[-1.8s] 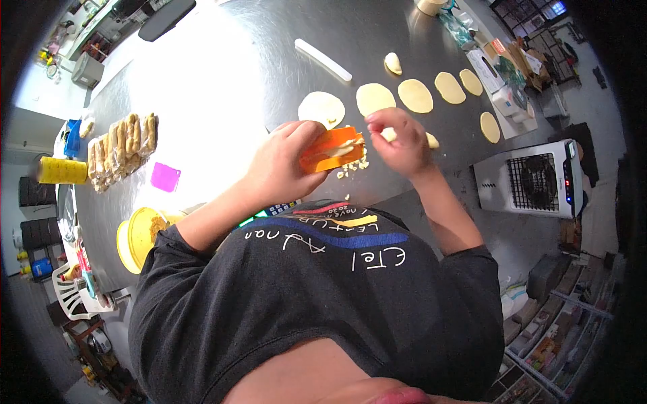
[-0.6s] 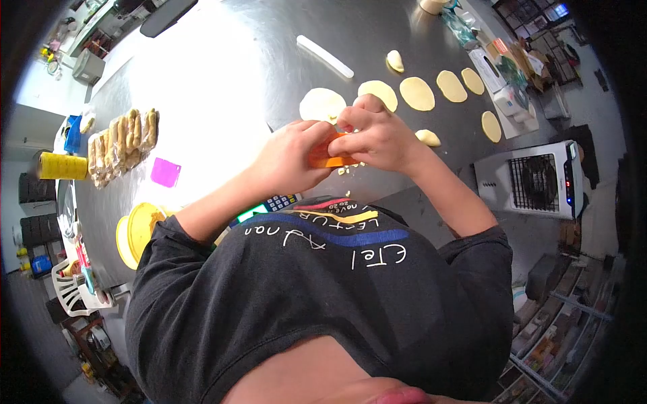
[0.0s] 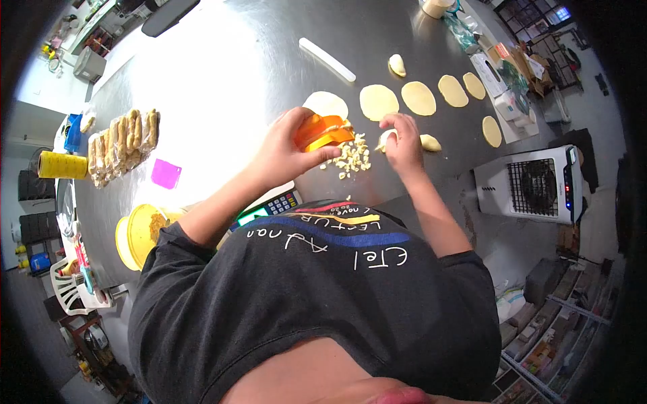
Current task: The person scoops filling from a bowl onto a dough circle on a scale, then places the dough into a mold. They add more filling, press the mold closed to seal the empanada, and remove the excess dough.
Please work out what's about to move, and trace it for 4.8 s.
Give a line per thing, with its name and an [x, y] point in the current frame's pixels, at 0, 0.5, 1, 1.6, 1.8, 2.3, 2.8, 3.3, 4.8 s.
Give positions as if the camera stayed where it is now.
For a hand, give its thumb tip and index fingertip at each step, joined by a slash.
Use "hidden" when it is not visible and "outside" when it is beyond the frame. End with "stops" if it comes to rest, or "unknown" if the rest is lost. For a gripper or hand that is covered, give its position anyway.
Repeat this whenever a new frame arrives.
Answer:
orange empanada mold: [323, 134] [351, 136] [307, 122] [252, 150] [245, 161] [258, 167] [246, 169] stops
crimped empanada: [332, 130] [329, 131] [284, 131] [243, 157] [241, 164] [267, 171] [336, 176] [413, 163] [502, 161]
left hand: [327, 144]/[316, 120] [301, 107]/[314, 106] [256, 141]/[264, 135] [234, 184]/[234, 178] [226, 187]/[227, 182] [237, 165]/[237, 151] [325, 163]/[331, 154] [402, 147]/[399, 150] [500, 153]/[496, 149]
right hand: [390, 134]/[385, 125] [370, 138]/[384, 145] [368, 114]/[351, 107] [242, 169]/[246, 144] [240, 173]/[241, 151] [265, 180]/[264, 159] [332, 182]/[333, 158] [410, 167]/[408, 146] [499, 164]/[503, 138]

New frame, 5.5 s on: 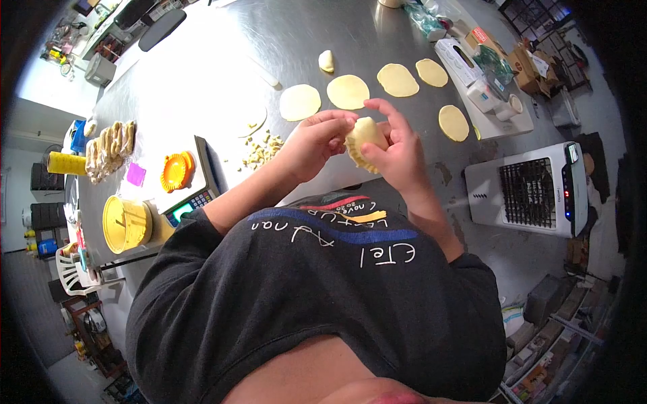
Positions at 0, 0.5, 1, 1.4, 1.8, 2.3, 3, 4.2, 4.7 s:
crimped empanada: [366, 141] [376, 144] [379, 149] [378, 146] [375, 147] [377, 143] [381, 143] [391, 141] [391, 143]
left hand: [345, 120]/[356, 122] [357, 137]/[359, 133] [356, 130]/[365, 124] [361, 134]/[362, 134] [353, 129]/[365, 130] [355, 139]/[356, 139] [361, 141]/[368, 135] [371, 142]/[370, 141] [361, 134]/[373, 134]
right hand: [362, 146]/[367, 107] [371, 148]/[380, 111] [376, 152]/[386, 112] [376, 147]/[388, 106] [374, 148]/[385, 105] [376, 144]/[391, 103] [381, 140]/[399, 99] [391, 137]/[412, 100] [393, 137]/[416, 100]

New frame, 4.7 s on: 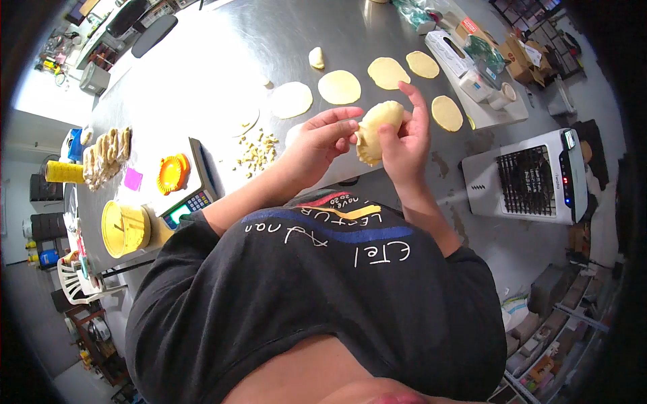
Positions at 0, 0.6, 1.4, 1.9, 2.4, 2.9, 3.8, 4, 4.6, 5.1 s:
crimped empanada: [378, 129] [381, 127] [387, 126] [384, 127] [388, 126] [389, 122] [393, 103] [394, 101] [400, 94] [408, 89]
left hand: [348, 122]/[360, 122] [354, 134]/[355, 129] [364, 147]/[362, 133] [348, 132]/[353, 133] [360, 146]/[361, 132] [350, 127]/[360, 126] [350, 115]/[358, 110] [347, 102]/[361, 100] [358, 114]/[360, 113] [353, 95]/[365, 92]
right hand: [380, 123]/[401, 85] [381, 124]/[405, 87] [389, 122]/[418, 86] [378, 124]/[421, 83] [383, 122]/[427, 83] [388, 115]/[435, 78] [396, 99]/[450, 68] [398, 95]/[452, 64] [409, 91]/[462, 64] [416, 84]/[479, 60]

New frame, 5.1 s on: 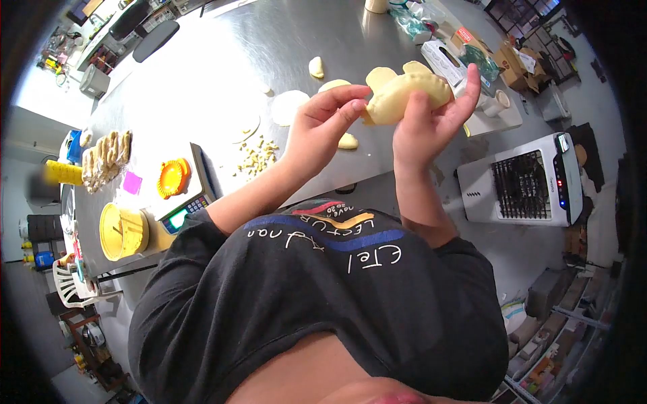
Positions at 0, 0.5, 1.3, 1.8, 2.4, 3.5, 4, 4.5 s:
crimped empanada: [407, 96] [404, 94] [358, 74] [232, 86] [171, 142] [163, 163] [156, 175] [152, 184]
left hand: [357, 100]/[368, 98] [366, 120]/[363, 107] [311, 101]/[329, 88] [233, 115]/[244, 101] [189, 151]/[209, 146] [188, 160]/[205, 154] [192, 178]/[194, 166] [178, 181]/[187, 164]
right hand: [415, 91]/[472, 68] [414, 90]/[468, 69] [375, 69]/[455, 49] [271, 73]/[364, 30] [211, 121]/[282, 70] [198, 142]/[237, 92] [188, 155]/[216, 111] [186, 164]/[236, 114]

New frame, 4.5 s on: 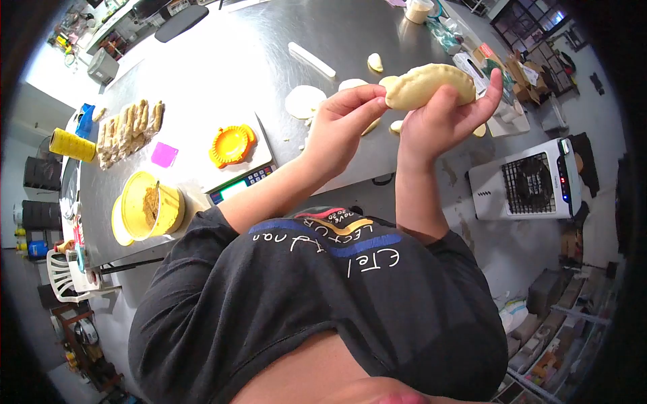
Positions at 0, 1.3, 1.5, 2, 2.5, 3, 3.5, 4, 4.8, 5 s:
crimped empanada: [430, 86] [431, 85] [447, 87] [463, 112] [446, 127] stops
flat dough circle: [479, 129] [479, 129] [479, 129] [479, 129] [473, 120] [474, 127] [477, 124] [491, 102] [345, 90] [264, 123]
left hand: [379, 105]/[386, 94] [392, 80]/[394, 75] [414, 77]/[414, 76] [467, 106]/[468, 110] [455, 117]/[454, 107] [478, 113]/[476, 106] [484, 116]/[480, 114] [477, 85]/[473, 94] [336, 83]/[342, 86] [248, 122]/[251, 121]
right hand: [441, 87]/[495, 75] [427, 82]/[491, 84] [447, 83]/[499, 88] [470, 113]/[481, 96] [480, 117]/[480, 108] [480, 112]/[478, 109] [483, 120]/[483, 117] [494, 107]/[493, 104] [359, 82]/[360, 76] [276, 109]/[277, 98]

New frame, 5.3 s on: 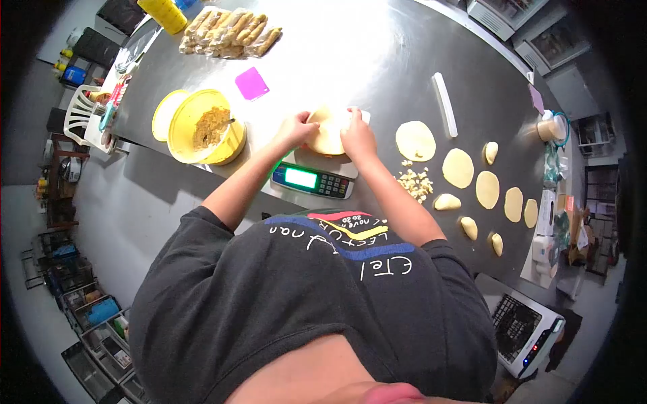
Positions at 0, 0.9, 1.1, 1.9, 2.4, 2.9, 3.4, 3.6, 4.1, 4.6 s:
orange empanada mold: [326, 151] [331, 152] [330, 149] [322, 136] stops
dark-handled metal spoon: [221, 126] [221, 126] [221, 126] [218, 127] [215, 132] [213, 136] [207, 152] [213, 146] [246, 118] [345, 135]
silver metal spoon: hidden [203, 159] [203, 159] [182, 132] [172, 117] [184, 106] [184, 105] [184, 104] [168, 95] [286, 135]
left hand: [319, 126]/[315, 120] [315, 129]/[306, 112] [319, 140]/[312, 122] [177, 125]/[179, 123] [163, 127]/[164, 129] [171, 122]/[176, 117] [170, 122]/[176, 116] [170, 122]/[175, 116] [156, 125]/[166, 119] [261, 160]/[270, 143]
right hand: [346, 131]/[352, 112] [344, 132]/[351, 111] [349, 143]/[349, 124] [219, 124]/[212, 113] [212, 119]/[213, 119] [205, 138]/[211, 139] [202, 142]/[201, 146] [215, 134]/[207, 138] [264, 126]/[251, 123] [372, 157]/[358, 143]

